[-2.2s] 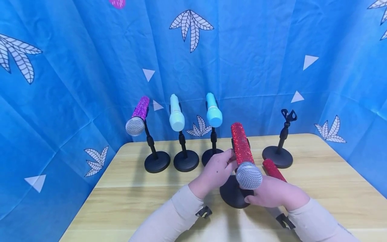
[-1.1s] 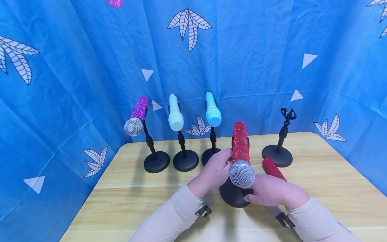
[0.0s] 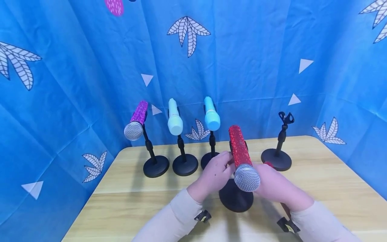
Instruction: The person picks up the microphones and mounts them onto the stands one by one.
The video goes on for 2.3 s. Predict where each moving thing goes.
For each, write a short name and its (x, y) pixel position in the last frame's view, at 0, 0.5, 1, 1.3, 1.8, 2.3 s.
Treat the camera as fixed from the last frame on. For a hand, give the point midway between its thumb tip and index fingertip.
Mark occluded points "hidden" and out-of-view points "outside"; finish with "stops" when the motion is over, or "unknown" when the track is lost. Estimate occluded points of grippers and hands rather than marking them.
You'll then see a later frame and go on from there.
red glitter microphone: (242, 157) (242, 156) (242, 148) (243, 146) stops
left hand: (234, 163) (235, 162) (237, 153) stops

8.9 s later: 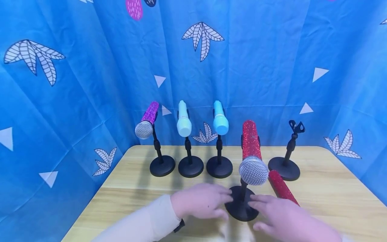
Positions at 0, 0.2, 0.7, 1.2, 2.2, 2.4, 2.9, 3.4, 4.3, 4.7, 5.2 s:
red glitter microphone: (252, 151) (252, 150) (255, 144) (260, 130) (258, 119) stops
black microphone stand: (242, 196) (243, 196) (245, 189) (248, 174) (248, 163) (249, 163) (249, 162) (250, 156) stops
red glitter microphone: (287, 194) (287, 194) (287, 194) (287, 194) (287, 194) (287, 194) (287, 194) (296, 210) (329, 171) (336, 166) (332, 162)
black microphone stand: (287, 159) (287, 159) (287, 159) (287, 159) (287, 159) (287, 159) (287, 159) (287, 159) (287, 159) (289, 158) (288, 168)
left hand: (230, 207) (228, 221) (232, 216) (240, 200) (244, 183) (243, 181) (248, 175) (258, 171) (284, 147) (292, 145) (295, 153)
right hand: (248, 219) (245, 229) (246, 223) (249, 201) (249, 183) (250, 183) (270, 186) (284, 203) (319, 172) (326, 169) (324, 165)

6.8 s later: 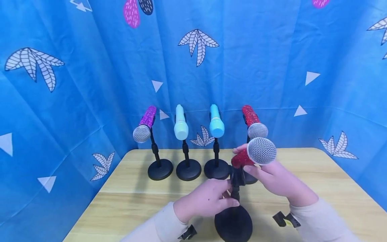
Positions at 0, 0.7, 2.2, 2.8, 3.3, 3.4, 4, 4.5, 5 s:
red glitter microphone: (250, 155) (238, 156) (236, 167) (236, 176) (235, 177) (235, 176) (232, 177) (233, 175) (231, 174)
black microphone stand: (235, 207) (232, 208) (233, 209) (233, 216) (231, 217) (231, 216) (228, 220) stops
left hand: (236, 201) (234, 200) (234, 202) (232, 198) (231, 196) (230, 195) (227, 191) (226, 190) (225, 188)
right hand: (237, 161) (225, 163) (222, 175) (221, 178) (220, 180) (219, 180) (218, 172) (219, 171) (223, 168)

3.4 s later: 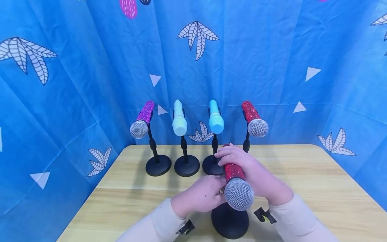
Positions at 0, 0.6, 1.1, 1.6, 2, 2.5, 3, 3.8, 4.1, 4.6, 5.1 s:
left hand: (229, 192) (226, 188) (225, 187) (224, 185) (224, 184) (224, 184) (225, 184) (228, 184) stops
right hand: (218, 177) (217, 169) (218, 169) (223, 165) (242, 175) (237, 222) (234, 222) stops

